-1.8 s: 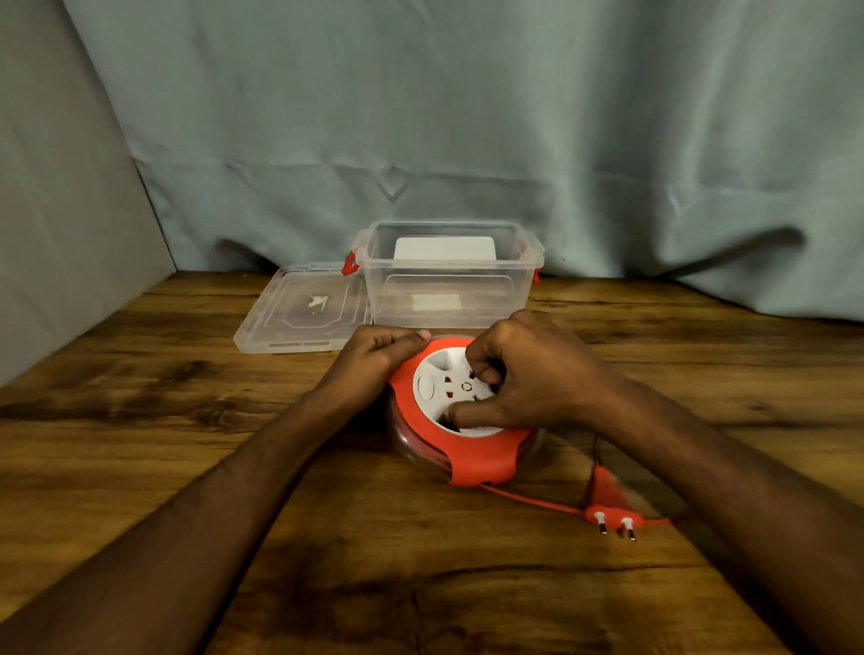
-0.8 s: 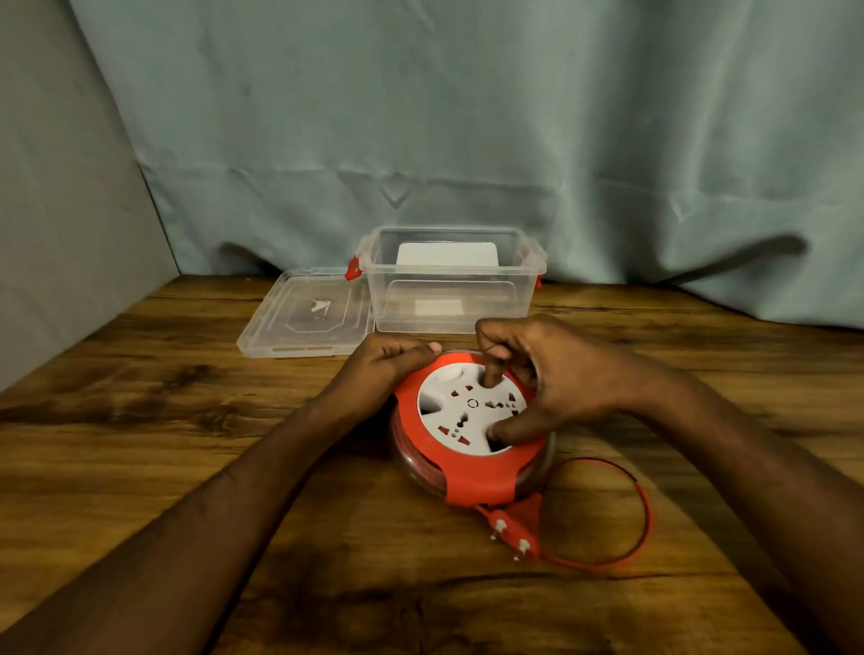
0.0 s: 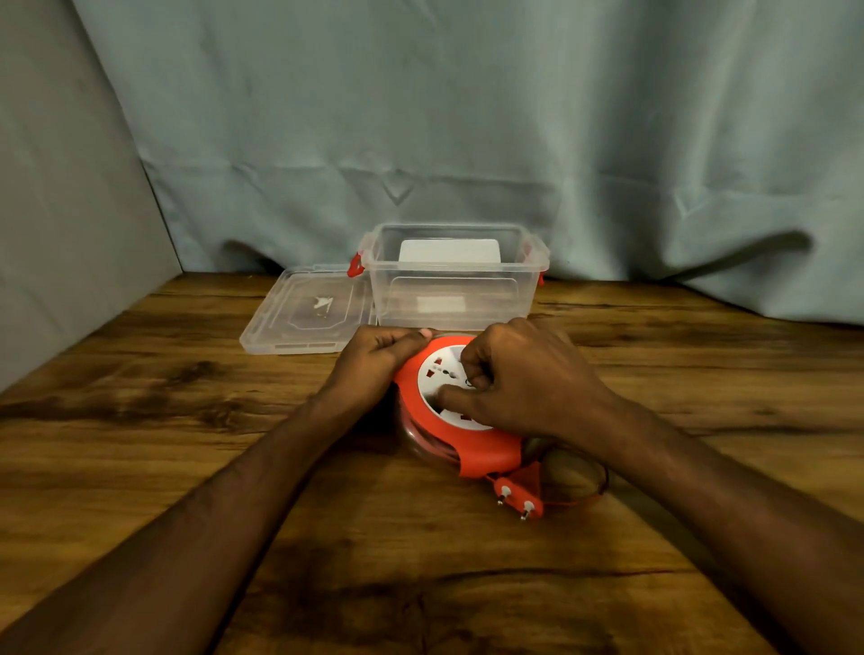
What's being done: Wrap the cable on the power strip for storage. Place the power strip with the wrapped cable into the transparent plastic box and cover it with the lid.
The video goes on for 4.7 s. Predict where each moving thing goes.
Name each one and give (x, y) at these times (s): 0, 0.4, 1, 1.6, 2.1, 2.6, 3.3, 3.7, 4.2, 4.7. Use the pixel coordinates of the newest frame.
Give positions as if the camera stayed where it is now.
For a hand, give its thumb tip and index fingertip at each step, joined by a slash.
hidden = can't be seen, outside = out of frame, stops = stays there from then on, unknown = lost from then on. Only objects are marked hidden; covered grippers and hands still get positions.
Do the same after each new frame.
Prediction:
red and white round power strip reel with cable: (467, 400) (472, 401) (470, 404) (473, 404) (464, 400) (459, 405) (479, 459) stops
transparent plastic box with red latches: (452, 277) (452, 277) (452, 277) (452, 277) (452, 277) (452, 277) (452, 277) (452, 277) (454, 308) (455, 330)
left hand: (423, 329)/(440, 344) (423, 330)/(436, 357) (426, 332)/(442, 352) (425, 334)/(436, 362) (418, 327)/(438, 337) (418, 331)/(434, 351) (448, 394)/(454, 395) (387, 295)/(369, 240) (352, 264)/(342, 230) (375, 275)/(354, 224)
right hand: (433, 390)/(495, 388) (503, 405)/(467, 351) (437, 405)/(496, 384) (494, 414)/(467, 358) (453, 417)/(504, 376) (416, 387)/(454, 368) (438, 391)/(470, 382) (498, 295)/(548, 231) (503, 337)/(564, 272) (515, 382)/(581, 303)

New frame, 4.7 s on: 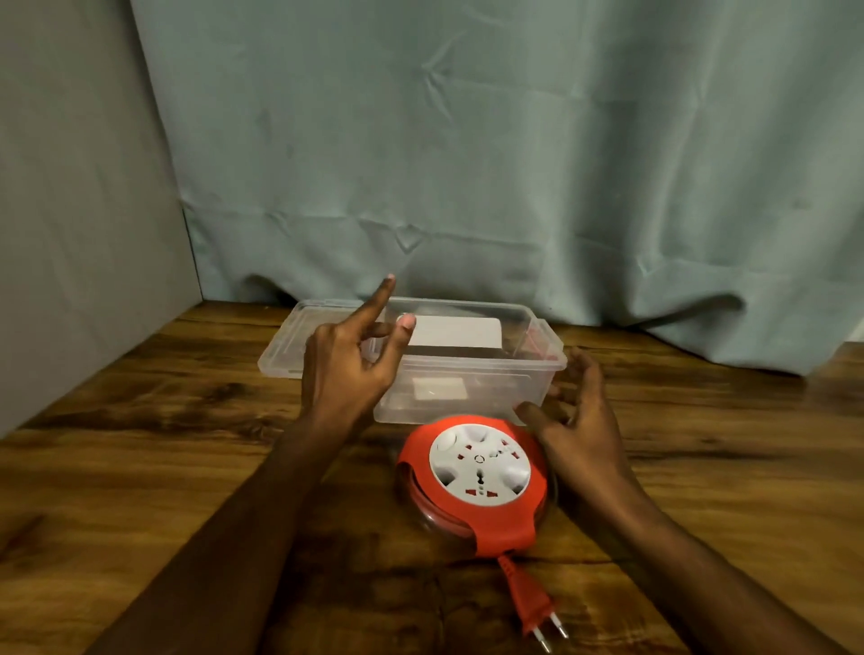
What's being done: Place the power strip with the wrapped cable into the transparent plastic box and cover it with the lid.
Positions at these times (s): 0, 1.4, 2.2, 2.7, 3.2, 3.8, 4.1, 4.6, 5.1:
red and white round power strip reel with cable: (477, 477) (478, 235) (440, 361) stops
transparent plastic lid: (319, 338) (319, 338) (319, 338) (319, 338) (304, 320) (430, 308) (438, 330) (443, 336) (449, 337)
left hand: (404, 317)/(386, 275) (359, 318)/(364, 300) (361, 328)/(363, 306) (346, 349)/(348, 331) (333, 319)/(320, 299) (335, 240)/(357, 260) (360, 270)/(361, 292) (397, 303)/(377, 278) (394, 302)/(383, 281)
right hand: (510, 407)/(563, 345) (478, 218)/(470, 155) (477, 317)/(465, 293) (533, 323)/(520, 342) (529, 333)/(516, 342) (550, 323)/(583, 279) (519, 341)/(512, 321) (544, 319)/(542, 311) (541, 337)/(545, 338)

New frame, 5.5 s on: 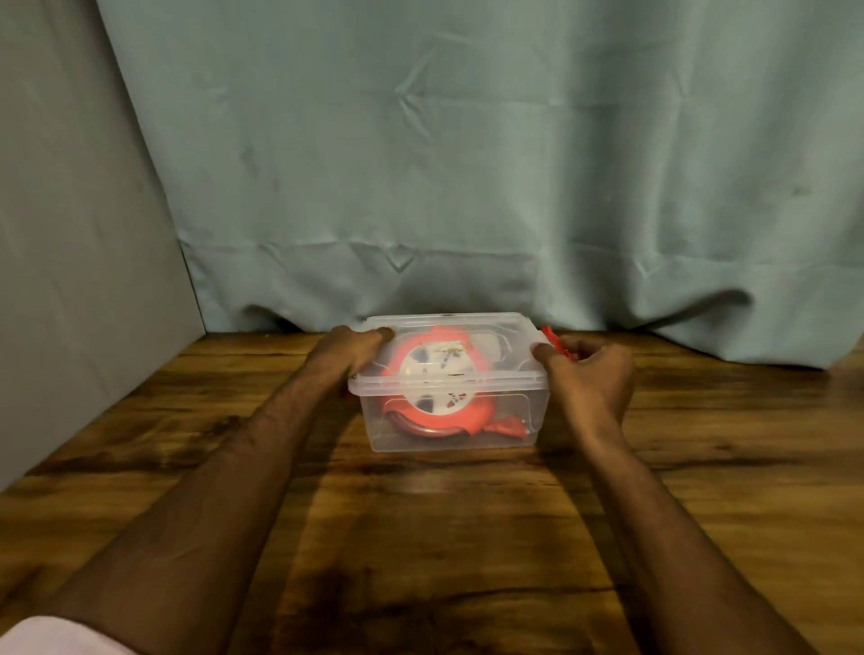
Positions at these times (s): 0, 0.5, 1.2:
left hand: (390, 326)/(368, 346) (374, 323)/(350, 330) (403, 353)/(404, 361)
right hand: (536, 345)/(545, 342) (542, 346)/(543, 346) (516, 345)/(516, 367)

